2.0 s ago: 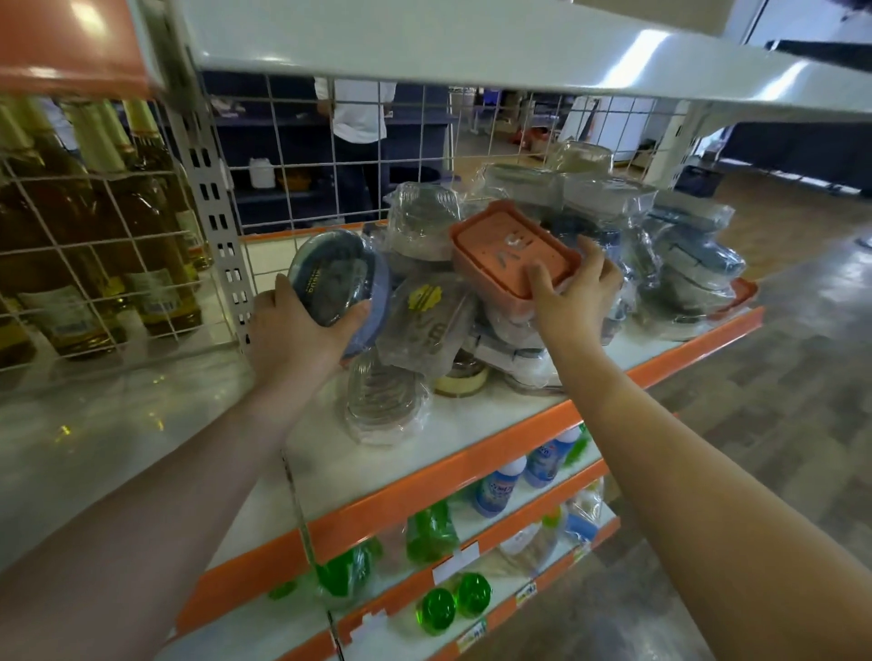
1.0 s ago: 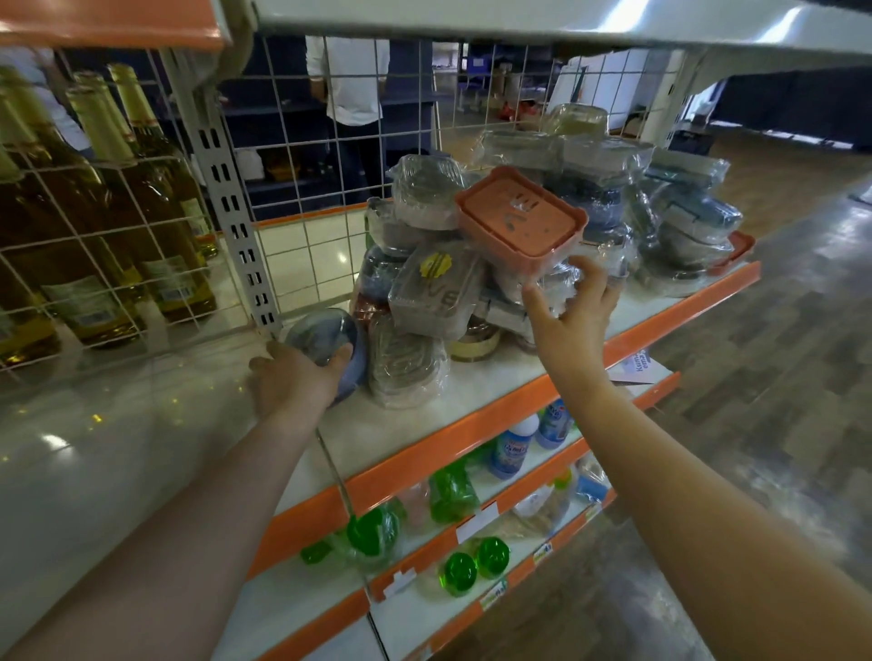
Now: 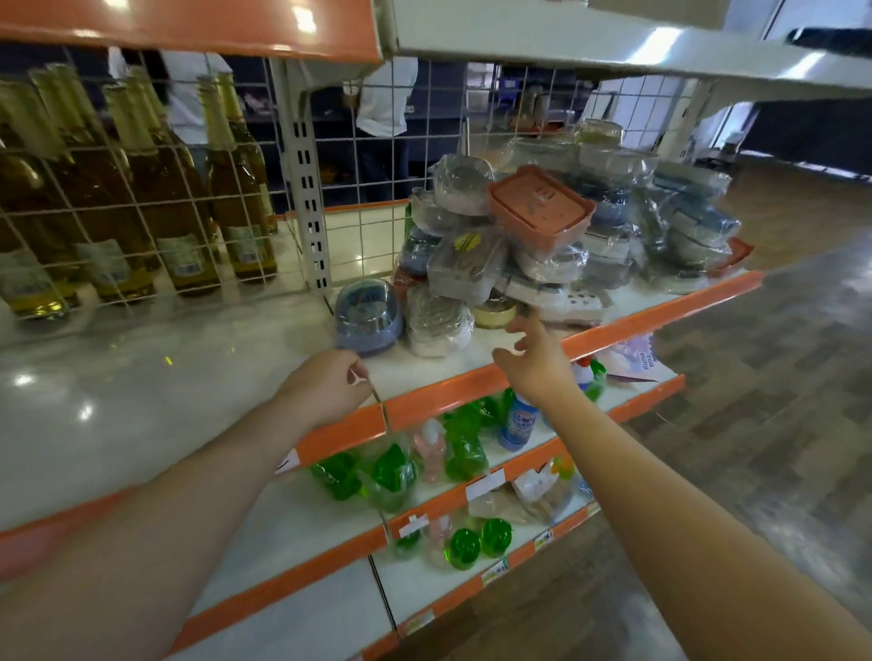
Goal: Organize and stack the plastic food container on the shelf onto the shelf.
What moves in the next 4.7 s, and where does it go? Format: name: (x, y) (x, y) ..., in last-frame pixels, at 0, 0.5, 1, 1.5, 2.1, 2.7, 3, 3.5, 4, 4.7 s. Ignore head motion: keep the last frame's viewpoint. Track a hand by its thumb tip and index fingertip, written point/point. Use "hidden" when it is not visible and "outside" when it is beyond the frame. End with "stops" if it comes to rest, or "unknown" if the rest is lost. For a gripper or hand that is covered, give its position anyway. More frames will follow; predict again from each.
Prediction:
left hand: (369, 378)/(366, 370) (271, 512)/(262, 515) outside outside outside outside outside outside outside outside
right hand: (496, 346)/(507, 324) (396, 478)/(397, 457) outside/(25, 474) outside outside outside outside outside outside outside

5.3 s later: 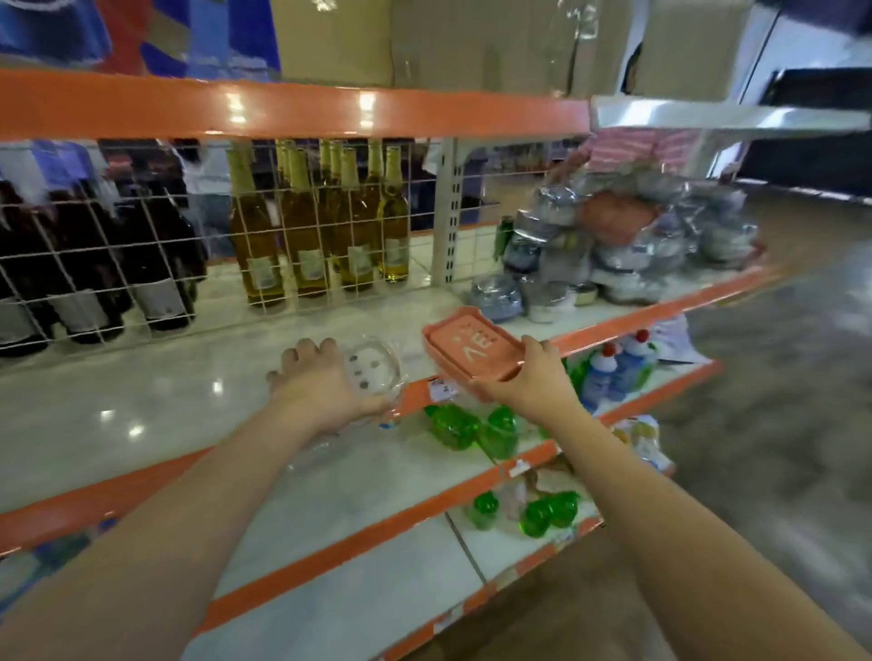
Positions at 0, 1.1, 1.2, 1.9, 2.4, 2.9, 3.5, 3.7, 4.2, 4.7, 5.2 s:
pink rectangular lidded container: (473, 349) (511, 246) (502, 245) (499, 252) stops
white oval perforated container: (365, 371) (441, 267) (436, 266) (463, 265) (527, 273) (533, 287) (542, 292) (540, 300) stops
left hand: (402, 399)/(334, 348) (483, 264)/(436, 262) (473, 262)/(434, 260) (506, 267)/(447, 274) (562, 282)/(504, 266) (569, 289)/(518, 281) (559, 296)/(535, 285) (555, 306)/(542, 305) (538, 368)/(526, 373) (563, 481)/(546, 485) (691, 437)/(669, 440)
right hand: (468, 381)/(516, 337) (515, 258)/(532, 232) (505, 254)/(521, 234) (529, 239)/(531, 234) (590, 269)/(582, 256) (606, 293)/(597, 278) (605, 292)/(596, 275) (598, 289)/(589, 270) (579, 325)/(565, 301) (593, 401)/(570, 371) (725, 376)/(701, 342)

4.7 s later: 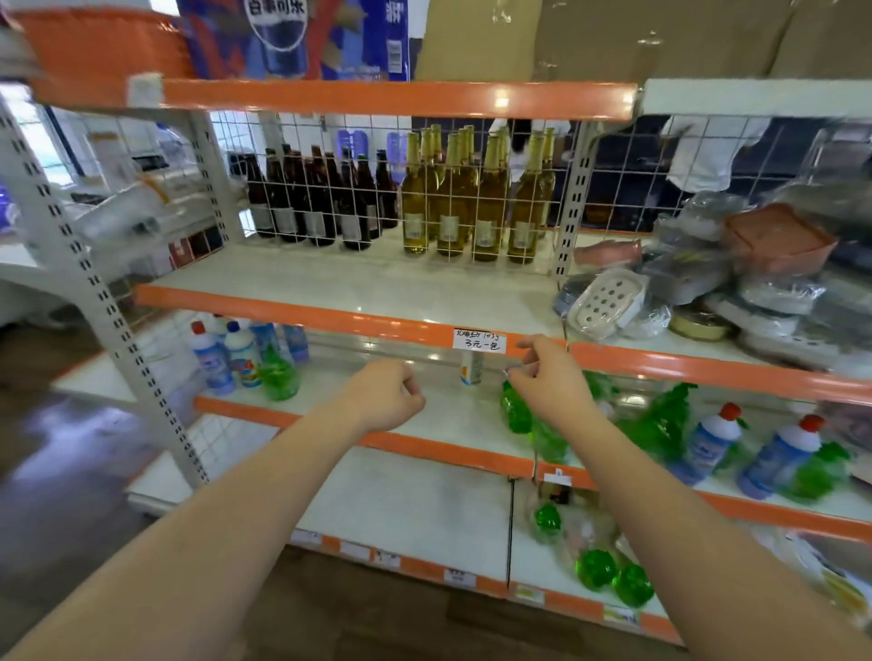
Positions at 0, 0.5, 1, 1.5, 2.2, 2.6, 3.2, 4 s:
clear-lidded beige container: hidden hidden (822, 201) (822, 201) (822, 201) (822, 201) (836, 206) (838, 215)
left hand: (421, 391)/(417, 393) (551, 420)/(540, 419) outside outside outside outside outside outside
right hand: (510, 366)/(513, 338) (670, 407)/(676, 367) outside outside outside outside outside outside

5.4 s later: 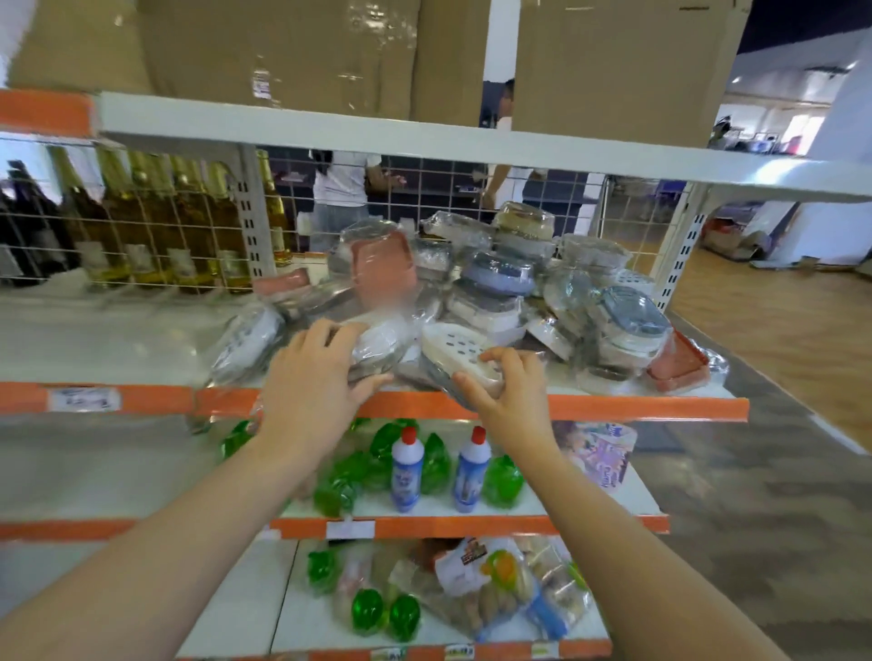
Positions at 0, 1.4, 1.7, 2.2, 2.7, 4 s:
clear-lidded beige container: (368, 343) outside outside outside outside outside
clear-lidded blue-grey container: (461, 357) outside outside outside outside outside
left hand: (384, 376)/(356, 334) outside outside outside outside outside
right hand: (456, 376)/(476, 359) outside outside outside outside outside

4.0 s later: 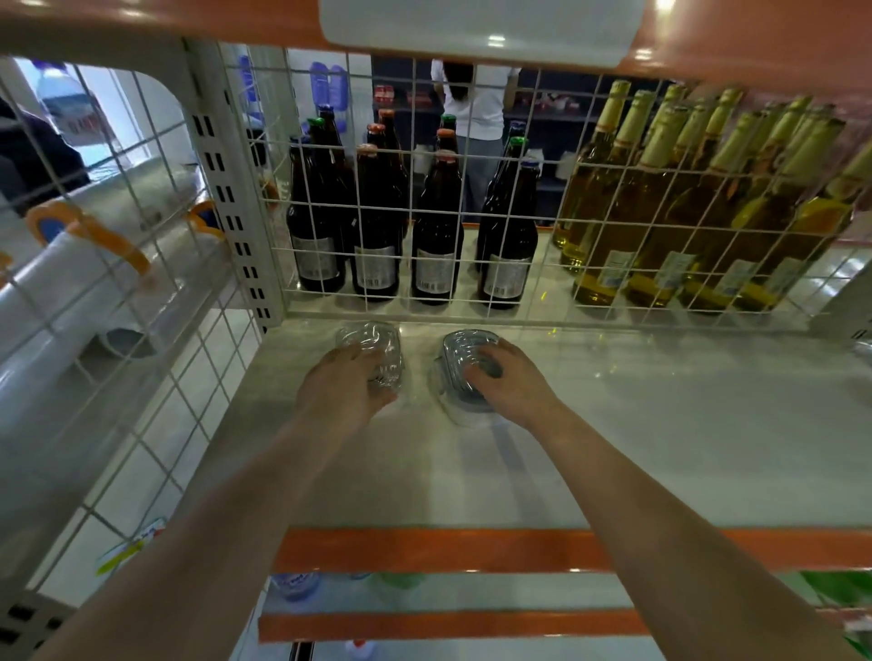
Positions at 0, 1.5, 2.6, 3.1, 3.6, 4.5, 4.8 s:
clear-lidded beige container: (371, 354) (297, 317) (298, 328) hidden hidden hidden hidden
clear-lidded blue-grey container: (470, 363) (372, 319) (374, 328) stops
left hand: (397, 387)/(386, 347) (304, 348)/(306, 321) (434, 389)/(431, 366) (839, 494)/(818, 456) outside outside outside
right hand: (466, 364)/(470, 356) (362, 348)/(371, 322) (519, 391)/(535, 356) outside outside outside outside

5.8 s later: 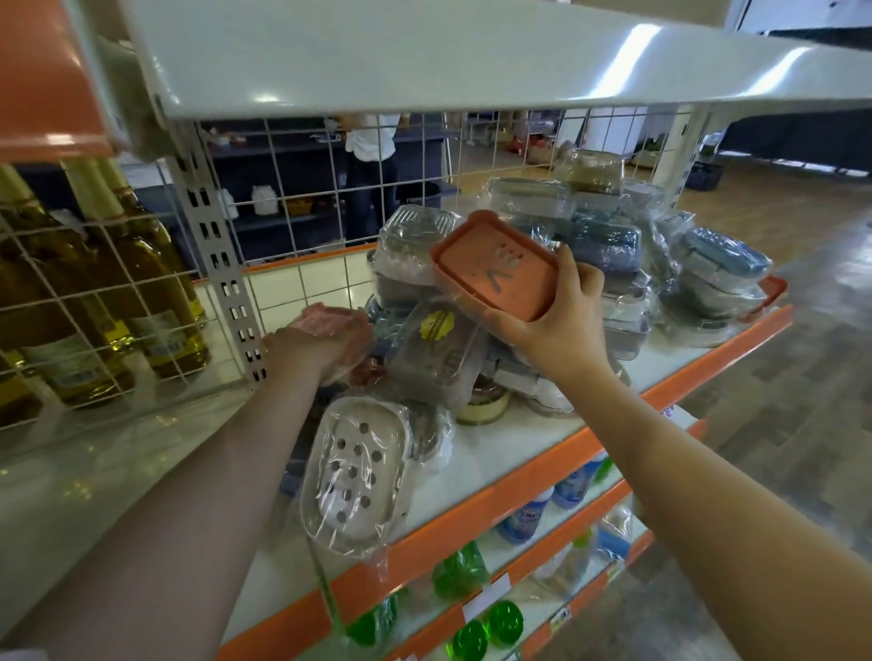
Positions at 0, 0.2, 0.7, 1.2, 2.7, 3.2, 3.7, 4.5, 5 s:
pink rectangular lidded container: (496, 268) (501, 271) (492, 276) (492, 278) outside outside outside outside outside
pink rectangular lidded container: (327, 331) (328, 330) (322, 334) (315, 337) outside hidden outside outside outside
left hand: (366, 311)/(291, 336) (357, 319)/(318, 341) (350, 316)/(249, 314) (337, 328)/(269, 343) unknown
right hand: (479, 307)/(562, 237) (486, 309)/(571, 242) (475, 317)/(555, 251) (478, 317)/(557, 251) outside outside outside outside outside

